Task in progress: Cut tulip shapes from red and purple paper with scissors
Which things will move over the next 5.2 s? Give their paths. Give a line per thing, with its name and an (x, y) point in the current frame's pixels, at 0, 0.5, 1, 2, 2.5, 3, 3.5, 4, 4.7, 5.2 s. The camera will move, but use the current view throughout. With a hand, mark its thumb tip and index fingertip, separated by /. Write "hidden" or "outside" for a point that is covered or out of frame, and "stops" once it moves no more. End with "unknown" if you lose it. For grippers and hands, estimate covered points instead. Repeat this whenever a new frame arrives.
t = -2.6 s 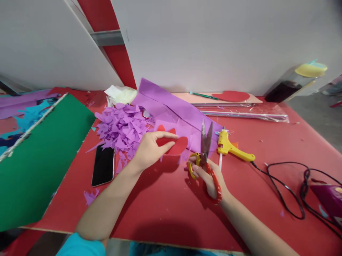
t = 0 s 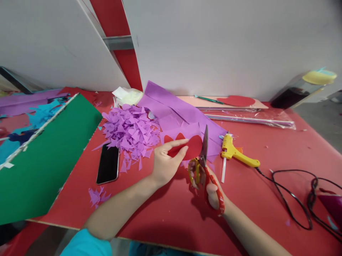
red tulip template with purple paper backing: (183, 146) (182, 145) (183, 146) (184, 148) (183, 146) (180, 145) (177, 143) (176, 143) (174, 143) (175, 145)
left hand: (186, 146)/(188, 140) (185, 145)/(187, 139) (186, 146)/(188, 139) (186, 148)/(190, 141) (185, 146)/(188, 139) (182, 145)/(186, 139) (179, 144)/(183, 138) (177, 143)/(182, 137) (175, 144)/(180, 135) (176, 148)/(182, 139)
right hand: (213, 186)/(190, 166) (213, 185)/(192, 161) (216, 184)/(191, 162) (215, 186)/(192, 167) (214, 186)/(193, 170) (210, 183)/(192, 171) (206, 180)/(192, 172) (202, 177)/(195, 176) (203, 176)/(190, 173) unknown

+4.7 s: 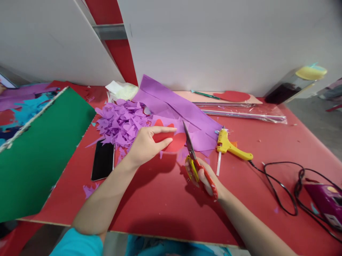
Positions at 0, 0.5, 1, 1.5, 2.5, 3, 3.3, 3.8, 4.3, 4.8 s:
scissors with red and yellow handles: (193, 156) (193, 156) (194, 155) (193, 156) (208, 153) (206, 154) (211, 153) (220, 151) (222, 151) (226, 151)
red tulip template with purple paper backing: (169, 138) (171, 140) (173, 144) (173, 145) (182, 156) (185, 167) (188, 163) (191, 161) (194, 167) (195, 166)
left hand: (171, 138)/(176, 130) (171, 143)/(178, 134) (173, 147)/(181, 139) (173, 147)/(180, 141) (181, 156)/(193, 151) (182, 163)/(196, 162) (184, 161)/(197, 150) (186, 162)/(196, 158) (187, 167)/(196, 141) (188, 163)/(197, 162)

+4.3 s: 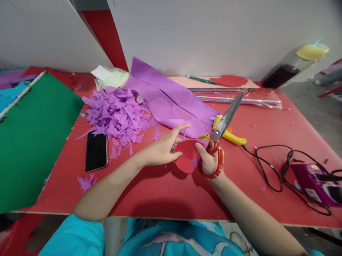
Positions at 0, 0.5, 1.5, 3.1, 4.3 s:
scissors with red and yellow handles: (215, 137) (220, 136) (221, 136) (217, 134) (185, 147)
red tulip template with purple paper backing: (188, 154) (189, 152) (191, 149) (185, 142) (154, 107)
left hand: (181, 154)/(190, 128) (182, 150)/(191, 149) (186, 157)/(194, 146) (179, 149)/(188, 141) (159, 119)/(157, 105)
right hand: (195, 142)/(198, 145) (198, 142)/(200, 143) (200, 140)/(203, 142) (198, 141)/(199, 143) (196, 170)/(176, 149)

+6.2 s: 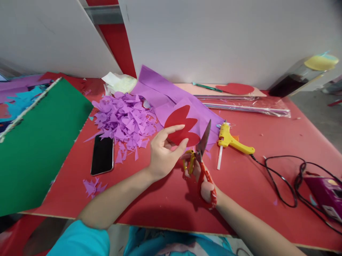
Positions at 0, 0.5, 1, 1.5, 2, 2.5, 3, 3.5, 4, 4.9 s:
scissors with red and yellow handles: (199, 156) (198, 156) (197, 156) (198, 155) (196, 155) (193, 155) stops
left hand: (185, 140)/(184, 128) (183, 138)/(183, 126) (182, 136)/(182, 124) (182, 137)/(182, 125) (180, 136)/(181, 120) (176, 134)/(180, 119) (178, 135)/(184, 121) (177, 135)/(183, 121) (177, 135)/(182, 121) (173, 135)/(180, 116)

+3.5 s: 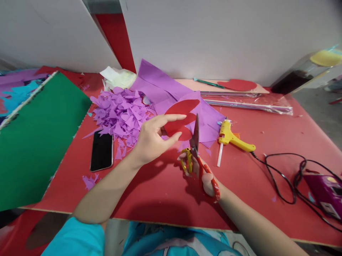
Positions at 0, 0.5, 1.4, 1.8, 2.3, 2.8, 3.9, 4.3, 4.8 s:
red tulip template with purple paper backing: (180, 119) (179, 119) (176, 119) (175, 121) (177, 123) stops
left hand: (177, 131)/(184, 117) (177, 132)/(183, 117) (173, 132)/(180, 112) (171, 133)/(181, 111) (173, 135)/(183, 115) stops

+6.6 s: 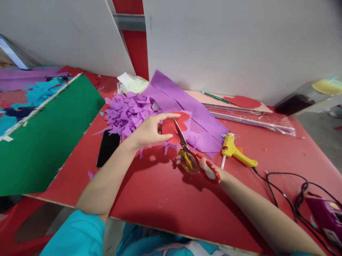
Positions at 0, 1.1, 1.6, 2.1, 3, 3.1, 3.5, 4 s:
scissors with red and yellow handles: (185, 148) (186, 148) (188, 144) (194, 138) (206, 129) (206, 129) (211, 128) (210, 139)
red tulip template with purple paper backing: (175, 127) (174, 128) (167, 111) (187, 131) (189, 142) (189, 142) (180, 135) (170, 121)
left hand: (171, 136)/(181, 117) (171, 137)/(182, 115) (170, 122)/(166, 98) (190, 140)/(187, 118) (191, 143)/(181, 144) (191, 143)/(180, 145) (182, 133)/(173, 136) (172, 118)/(167, 117)
right hand: (202, 158)/(177, 157) (198, 158)/(181, 164) (200, 151)/(180, 155) unknown

